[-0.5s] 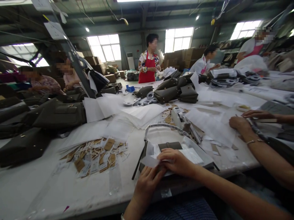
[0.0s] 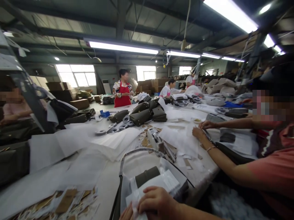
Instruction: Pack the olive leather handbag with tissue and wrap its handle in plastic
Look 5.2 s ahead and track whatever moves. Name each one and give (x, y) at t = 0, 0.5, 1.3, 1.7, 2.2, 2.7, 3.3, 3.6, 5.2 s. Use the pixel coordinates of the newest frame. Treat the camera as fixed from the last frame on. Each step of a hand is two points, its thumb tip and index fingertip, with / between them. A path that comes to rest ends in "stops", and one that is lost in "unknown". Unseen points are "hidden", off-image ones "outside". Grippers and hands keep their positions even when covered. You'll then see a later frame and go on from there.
translucent plastic strip: (136, 199) outside (139, 216) (138, 216) (130, 189) (137, 205) (139, 212) stops
right hand: (144, 215)/(139, 216) outside outside outside (133, 181)/(137, 182) (133, 192)/(130, 191) outside outside (183, 143)/(180, 139)

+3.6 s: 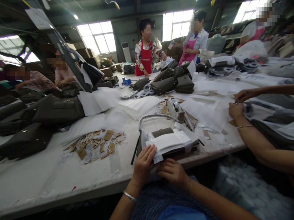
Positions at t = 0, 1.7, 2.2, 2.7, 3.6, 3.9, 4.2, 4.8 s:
right hand: (161, 174)/(157, 175) (213, 112)/(210, 107) unknown

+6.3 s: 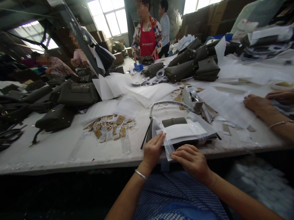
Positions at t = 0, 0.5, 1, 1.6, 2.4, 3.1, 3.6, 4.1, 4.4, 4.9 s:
translucent plastic strip: (168, 145) (167, 137) (167, 139) stops
left hand: (160, 143)/(166, 133) (165, 148)/(169, 136) (164, 144)/(168, 136) (163, 144)/(168, 136) (161, 143)/(164, 136) (158, 144)/(164, 135) stops
right hand: (177, 157)/(171, 157) (172, 152)/(168, 151) (176, 163)/(166, 158) (174, 166)/(166, 166) (165, 133)/(165, 134) (166, 123)/(163, 121) (191, 92)/(191, 96) (201, 95)/(200, 96) (202, 111)/(203, 112) (211, 111)/(208, 111)

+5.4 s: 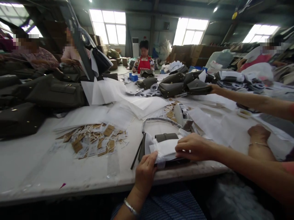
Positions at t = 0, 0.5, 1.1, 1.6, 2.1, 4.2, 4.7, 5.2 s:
olive leather handbag with white wrapping: (169, 148) (169, 148) (169, 148) (169, 148) (169, 148) hidden hidden (162, 132)
coiled strap wrapped in plastic: hidden hidden hidden hidden hidden (157, 88) (147, 92) (198, 80)
right hand: (177, 155)/(179, 155) (159, 153)/(160, 151) (155, 147)/(155, 144) (153, 141)/(152, 137) (155, 144)/(152, 139) (152, 96)/(149, 95) (144, 95)/(144, 94) (199, 89)/(197, 86)

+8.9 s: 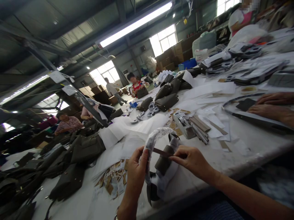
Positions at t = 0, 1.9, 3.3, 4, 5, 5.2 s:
olive leather handbag with white wrapping: (163, 166) hidden (161, 164) (161, 164) (164, 155) (164, 156)
coiled strap wrapped in plastic: (150, 147) hidden (158, 144) stops
brown cardboard strip: (164, 153) (160, 153) (139, 152) (146, 157) (151, 157) (151, 156)
right hand: (170, 157)/(175, 160) (166, 155)/(163, 155) (156, 152)/(153, 156) (155, 158)/(155, 153) (155, 157)/(155, 153) (157, 159)/(156, 151)

